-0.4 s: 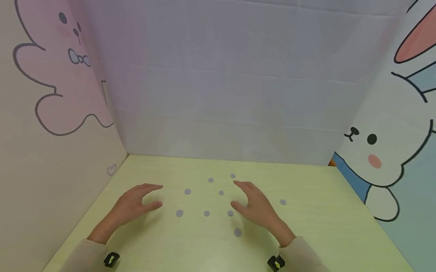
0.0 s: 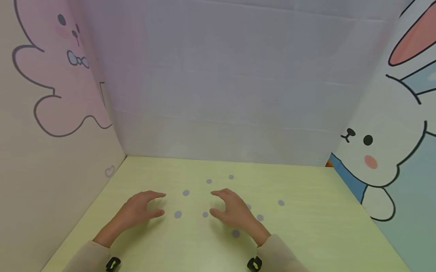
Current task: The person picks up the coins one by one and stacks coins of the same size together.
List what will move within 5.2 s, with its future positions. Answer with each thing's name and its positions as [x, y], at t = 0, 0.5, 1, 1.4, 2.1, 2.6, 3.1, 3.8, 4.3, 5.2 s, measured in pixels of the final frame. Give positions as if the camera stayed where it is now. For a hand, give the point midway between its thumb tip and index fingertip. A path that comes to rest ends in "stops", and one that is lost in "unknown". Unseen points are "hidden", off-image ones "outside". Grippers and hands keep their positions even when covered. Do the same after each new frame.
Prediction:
large silver coin: [178, 215] [178, 215] [178, 215] [178, 215] [178, 215] [176, 211] [174, 209] [168, 208] stops
left hand: [163, 204] [167, 209] [170, 211] [170, 213] [171, 213] [172, 212] [171, 210] [166, 208] stops
right hand: [210, 201] [193, 209] [186, 212] [185, 214] [180, 211] [177, 211] [174, 209] [168, 208] [172, 207] [187, 190]

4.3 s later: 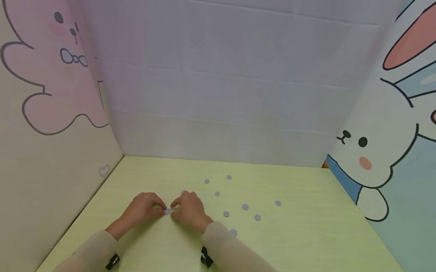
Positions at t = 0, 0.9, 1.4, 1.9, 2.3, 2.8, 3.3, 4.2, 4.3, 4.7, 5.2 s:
large silver coin: [183, 192] [183, 192] [183, 192] [183, 194] [183, 197] [185, 199] [182, 204] [171, 211] [170, 211] [168, 212] [166, 212]
right hand: [171, 211] [185, 194] [184, 193] [183, 195] [182, 197] [183, 199] [181, 204] [171, 211] [171, 211] [168, 211] [166, 212]

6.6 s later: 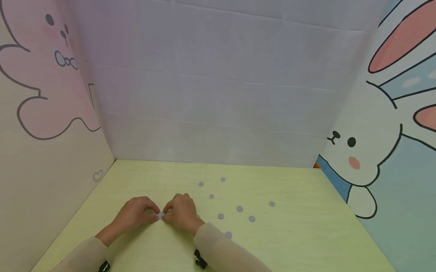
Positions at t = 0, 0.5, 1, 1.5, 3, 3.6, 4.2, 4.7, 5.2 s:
small silver coin: [199, 216] [199, 216] [199, 216] [199, 216] [197, 218] [197, 217] [192, 216] [185, 215] [181, 216]
right hand: [162, 215] [162, 215] [177, 208] [193, 209] [197, 218] [196, 218] [191, 217] [185, 216] [181, 216]

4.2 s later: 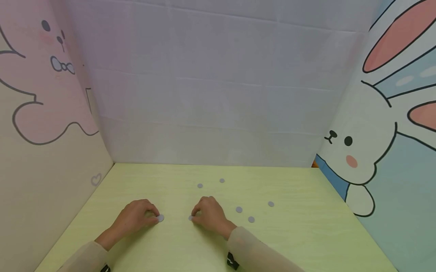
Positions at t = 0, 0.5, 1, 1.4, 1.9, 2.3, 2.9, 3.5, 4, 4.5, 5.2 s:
small silver coin: [191, 218] [185, 218] [180, 218] stops
left hand: [158, 219] [158, 220] [157, 220] [158, 220] [158, 219] [158, 219] [162, 216] [174, 219] stops
right hand: [190, 219] [184, 218] [180, 218] stops

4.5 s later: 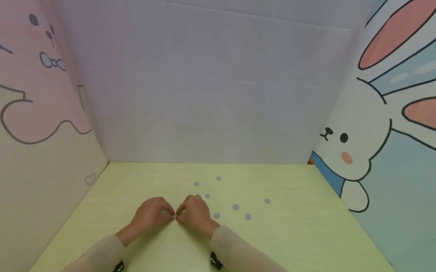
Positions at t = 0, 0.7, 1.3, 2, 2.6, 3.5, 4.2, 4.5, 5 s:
small silver coin: [208, 196] [208, 196] [208, 196] [208, 196] [207, 196] [206, 197] [194, 205] [187, 208] [177, 214]
right hand: [175, 217] [177, 217] [204, 195] [206, 196] [205, 197] [205, 197] [193, 206] [187, 209] [177, 214]

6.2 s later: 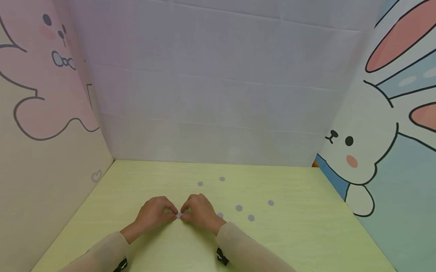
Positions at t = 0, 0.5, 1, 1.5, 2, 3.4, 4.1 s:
right hand: [180, 214] [180, 215] [179, 215] [181, 214] [202, 200] [218, 215] [217, 215]

